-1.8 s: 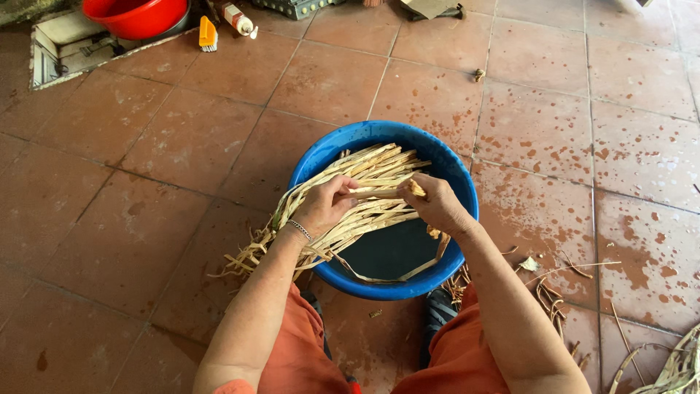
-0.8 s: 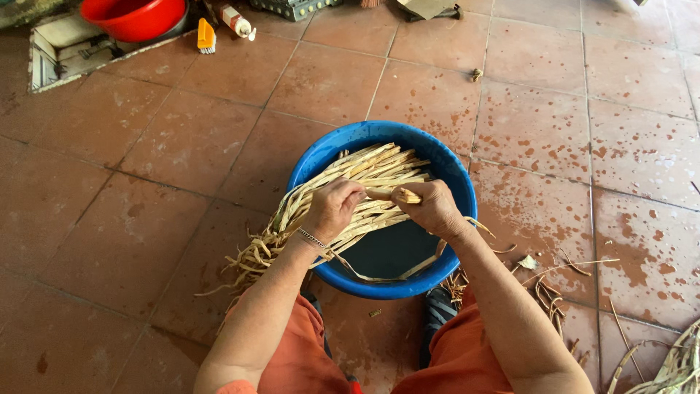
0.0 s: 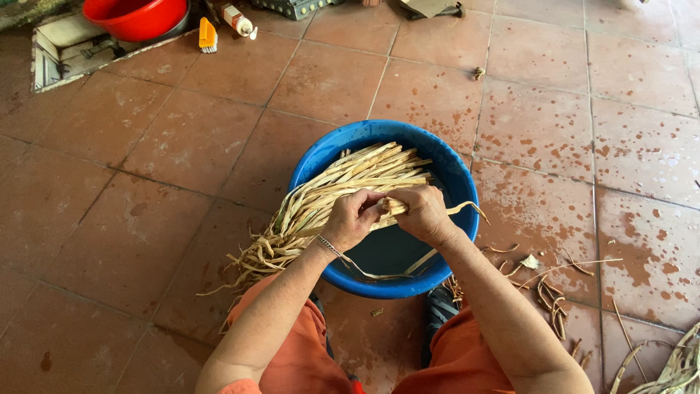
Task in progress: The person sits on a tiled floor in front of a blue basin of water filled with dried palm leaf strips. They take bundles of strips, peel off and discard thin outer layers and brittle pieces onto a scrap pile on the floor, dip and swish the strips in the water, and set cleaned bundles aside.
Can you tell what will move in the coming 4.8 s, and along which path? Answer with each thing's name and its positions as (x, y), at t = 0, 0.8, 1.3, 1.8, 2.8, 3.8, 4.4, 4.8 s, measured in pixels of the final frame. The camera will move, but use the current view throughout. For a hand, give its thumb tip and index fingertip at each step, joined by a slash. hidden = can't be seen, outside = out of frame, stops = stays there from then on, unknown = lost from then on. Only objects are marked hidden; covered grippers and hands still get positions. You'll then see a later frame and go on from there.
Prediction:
bundle of palm leaf strips: (398, 208) (418, 204) (430, 200) (416, 206) (533, 230) (574, 242) (484, 235) (469, 233)
single palm leaf strip: (385, 210) (383, 168) (411, 202) (376, 236) (495, 256) hidden hidden hidden
single palm leaf strip: hidden hidden hidden hidden hidden hidden (418, 213) (441, 215)
left hand: (383, 206)/(384, 197) (357, 189)/(360, 182) (382, 218)/(379, 189) (397, 185)/(404, 190) (475, 268)/(469, 270) (371, 259)/(376, 255) (407, 228)/(411, 218) (412, 218)/(424, 216)
right hand: (394, 204)/(387, 196) (432, 154)/(406, 164) (428, 157)/(422, 151) (409, 166)/(392, 166) (618, 192)/(613, 193) outside/(692, 235) (507, 211)/(493, 213) (471, 204)/(468, 192)

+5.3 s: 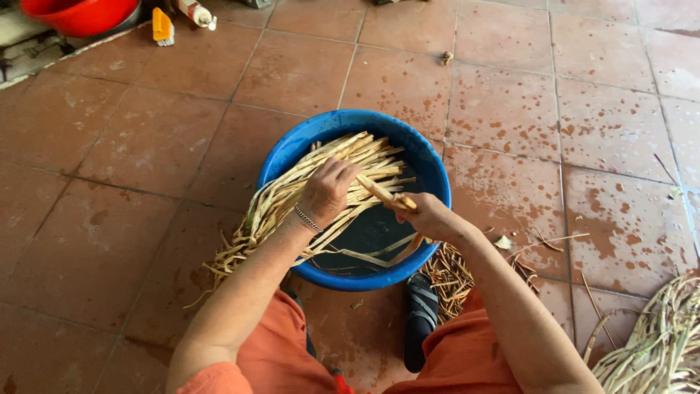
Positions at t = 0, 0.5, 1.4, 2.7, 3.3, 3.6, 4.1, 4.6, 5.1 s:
bundle of palm leaf strips: (413, 219) (405, 212) (402, 206) (419, 193) (396, 197) (404, 191) (436, 179) (490, 203) (512, 216)
single palm leaf strip: (374, 188) (369, 179) (371, 198) (391, 170) (348, 225) (362, 226) (411, 199) (445, 235) (423, 245)
left hand: (342, 177)/(356, 166) (357, 181)/(351, 185) (369, 200)/(380, 185) (369, 190)/(374, 185) (380, 160)/(381, 179) (394, 162)/(396, 185) (413, 205)/(415, 220) (395, 254)/(387, 272) (342, 269)/(341, 272)
right hand: (397, 211)/(394, 215) (390, 194)/(385, 187) (387, 195)/(386, 193) (423, 132)/(414, 139) (380, 154)/(367, 157) (402, 139)/(388, 152) (464, 132)/(459, 137) (579, 166)/(569, 168) (633, 182)/(618, 183)

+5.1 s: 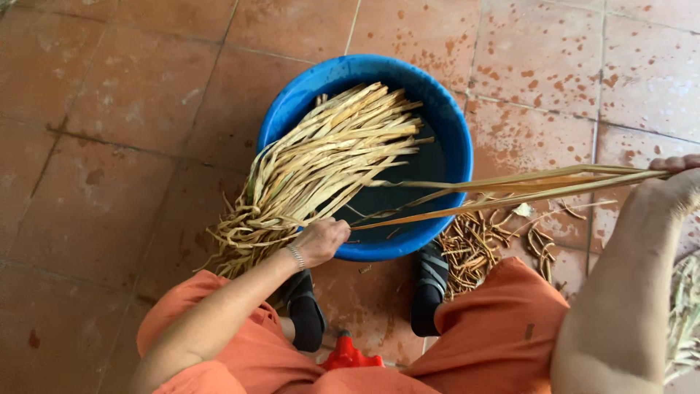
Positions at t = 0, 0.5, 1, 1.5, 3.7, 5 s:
bundle of palm leaf strips: (536, 182) (445, 176) (454, 181) (437, 161) hidden (475, 158)
single palm leaf strip: hidden hidden (362, 133) (404, 153) hidden hidden
left hand: (350, 236)/(350, 239) (323, 148)/(324, 140) (344, 133)/(344, 132) (363, 193)/(367, 185) (345, 226)/(349, 220) (391, 171)/(387, 163)
right hand: (687, 149)/(668, 150) (453, 142)/(440, 148) (442, 136)/(442, 141) (440, 99)/(434, 96) unknown

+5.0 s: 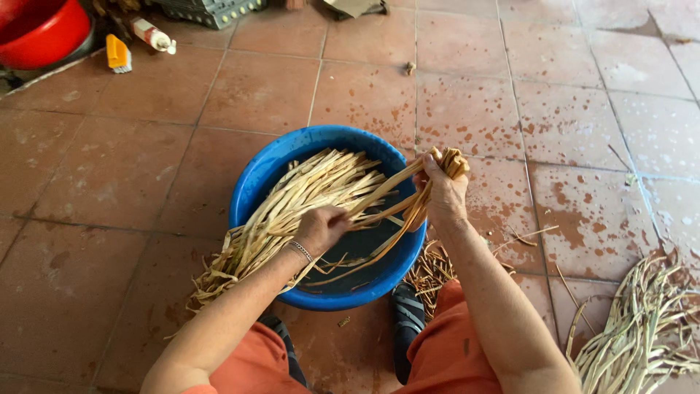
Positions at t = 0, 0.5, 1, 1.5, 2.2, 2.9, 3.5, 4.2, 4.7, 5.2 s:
bundle of palm leaf strips: (423, 200) (391, 212) (407, 196) (446, 198) (487, 222) (526, 241) (444, 209) (420, 218) (429, 191) (393, 211)
single palm leaf strip: (380, 194) (357, 235) (390, 206) (421, 219) (451, 256) (463, 299) hidden hidden hidden hidden
single palm leaf strip: hidden hidden hidden hidden hidden hidden hidden (332, 148) (388, 173) (365, 182)
left hand: (354, 220)/(350, 213) (380, 183)/(383, 190) (387, 205)/(382, 210) (402, 233)/(396, 236) (392, 292)/(385, 292) (327, 345)/(321, 346) (286, 214)/(284, 208) (302, 182)/(301, 180) (334, 205)/(338, 199) (376, 179)/(380, 183)
right hand: (427, 156)/(425, 158) (382, 166)/(373, 169) (425, 146)/(419, 151) (489, 152)/(481, 155) (572, 188)/(571, 190) (645, 231)/(631, 229) (474, 186)/(464, 192) (403, 188)/(407, 182) (458, 142)/(459, 138) (381, 165)/(372, 160)

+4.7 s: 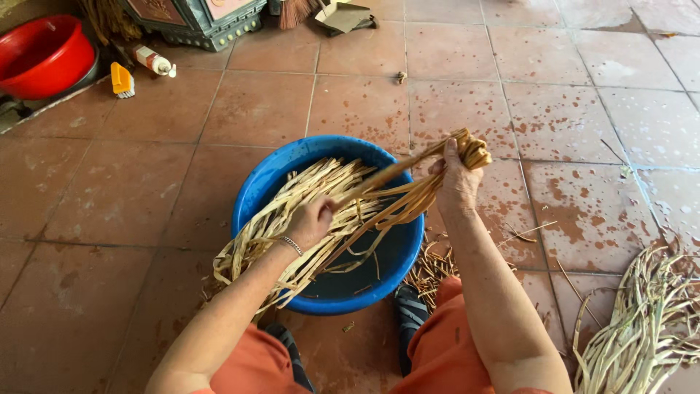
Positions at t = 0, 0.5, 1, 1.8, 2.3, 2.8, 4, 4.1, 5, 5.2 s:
bundle of palm leaf strips: (423, 192) (388, 213) (388, 211) (397, 213) (411, 200) (389, 211) (400, 221) (400, 220) (381, 221) (380, 220)
single palm leaf strip: (383, 177) (361, 187) (367, 208) (385, 185) (400, 191) (359, 196) (344, 201) (346, 204) (355, 208) (353, 206)
left hand: (332, 211)/(336, 205) (371, 183)/(376, 187) (371, 186)/(372, 183) (385, 187)/(390, 201) (389, 204)/(387, 208) (370, 206)/(369, 209) (326, 201)/(320, 190) (330, 203)/(328, 196) (355, 213)/(355, 199) (353, 209)/(352, 200)
right hand: (447, 143)/(448, 139) (374, 169)/(365, 165) (368, 168)/(368, 164) (394, 151)/(393, 155) (422, 143)/(422, 147) (371, 202)/(366, 188) (368, 205)/(371, 205) (368, 205)/(373, 206) (359, 205)/(367, 201) (357, 206)/(367, 202)

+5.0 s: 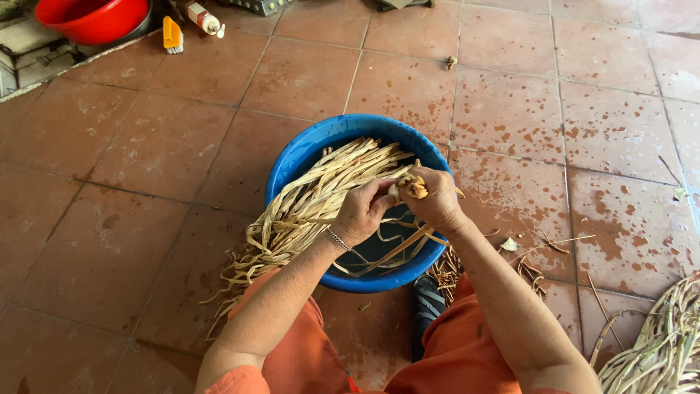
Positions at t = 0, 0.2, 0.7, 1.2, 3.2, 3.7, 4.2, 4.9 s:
bundle of palm leaf strips: (418, 208) (417, 207) (431, 202) (442, 190) hidden hidden hidden (507, 212)
single palm leaf strip: (394, 192) (392, 189) (387, 166) (420, 169) (513, 281) (491, 292) hidden hidden
left hand: (394, 196)/(395, 182) (392, 191)/(392, 183) (362, 157)/(365, 163) (390, 200)/(393, 185) (441, 295)/(429, 297) (361, 298)/(357, 297) (380, 243)/(403, 216) (376, 231)/(373, 224)
right hand: (397, 189)/(406, 186) (395, 189)/(406, 187) (435, 145)/(423, 153) (456, 133)/(447, 136) unknown

